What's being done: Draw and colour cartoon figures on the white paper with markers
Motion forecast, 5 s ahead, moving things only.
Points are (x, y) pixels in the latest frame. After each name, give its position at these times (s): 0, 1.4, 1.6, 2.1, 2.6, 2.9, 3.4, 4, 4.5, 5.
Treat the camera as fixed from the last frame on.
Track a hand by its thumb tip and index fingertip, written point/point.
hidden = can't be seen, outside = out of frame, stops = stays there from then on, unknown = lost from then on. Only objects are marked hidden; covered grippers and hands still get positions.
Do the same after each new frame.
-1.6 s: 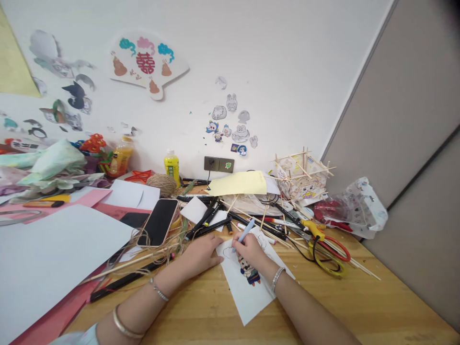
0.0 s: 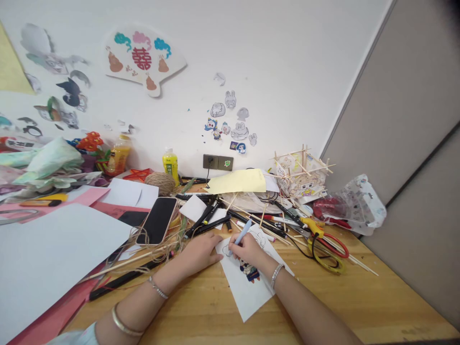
right hand: (232, 247)/(231, 251) (237, 242)/(238, 247) (236, 240)/(238, 246) (237, 241)/(239, 247) (236, 241)/(238, 247) (236, 239)/(237, 245) (236, 238)/(235, 244) (235, 239)/(234, 244) (236, 237)/(235, 243) (237, 237)/(237, 243)

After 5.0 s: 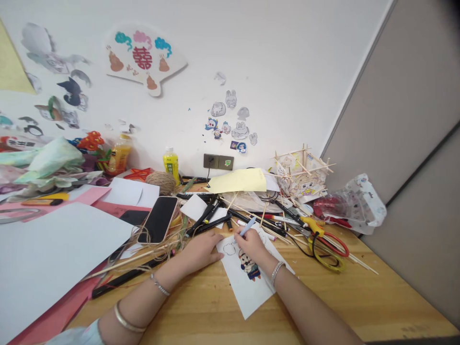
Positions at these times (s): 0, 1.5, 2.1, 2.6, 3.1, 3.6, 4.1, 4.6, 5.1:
right hand: (237, 235)/(238, 241) (234, 246)/(233, 250) (232, 248)/(231, 253) (232, 249)/(231, 253) (232, 249)/(231, 253) (233, 247)/(231, 251) stops

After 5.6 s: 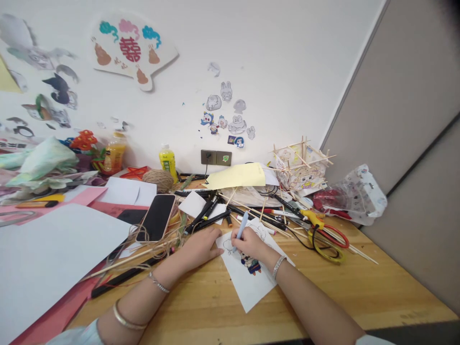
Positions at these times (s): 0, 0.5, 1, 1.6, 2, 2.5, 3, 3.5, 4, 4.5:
light blue pen: (241, 226) (242, 226) (241, 226) (241, 226) (258, 218) (249, 224) (246, 226) (245, 228) stops
right hand: (235, 243)/(235, 246) (235, 241)/(235, 244) (236, 242)/(237, 246) (236, 242)/(236, 246) (241, 219)/(240, 221) (234, 224)/(237, 233) (232, 231)/(235, 238) (231, 233)/(235, 240) stops

